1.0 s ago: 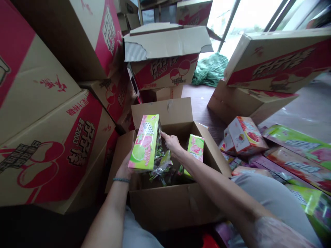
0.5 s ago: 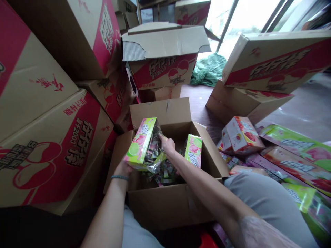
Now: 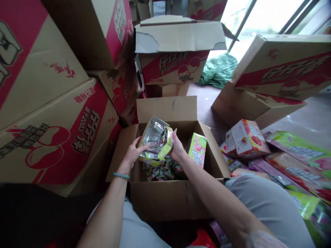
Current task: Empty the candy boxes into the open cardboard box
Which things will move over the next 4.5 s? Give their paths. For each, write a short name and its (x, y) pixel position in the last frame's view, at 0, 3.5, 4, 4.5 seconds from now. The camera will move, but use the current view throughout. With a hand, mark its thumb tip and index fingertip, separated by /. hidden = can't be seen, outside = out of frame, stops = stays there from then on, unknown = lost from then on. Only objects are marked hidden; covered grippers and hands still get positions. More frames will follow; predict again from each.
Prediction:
right hand: (171, 131)/(158, 138) outside outside unknown

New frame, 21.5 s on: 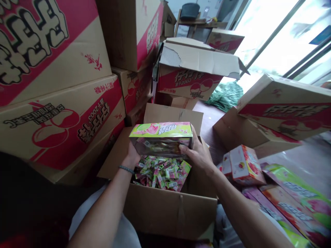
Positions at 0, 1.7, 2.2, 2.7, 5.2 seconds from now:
green and pink candy box: (183, 173) (183, 173) (183, 159) (183, 147) (165, 149)
left hand: (136, 137)/(142, 133) (149, 140)/(156, 144) (148, 145)/(153, 146) (152, 142)/(155, 145) (155, 137)/(165, 141)
right hand: (181, 144)/(188, 123) (227, 175)/(225, 177) unknown

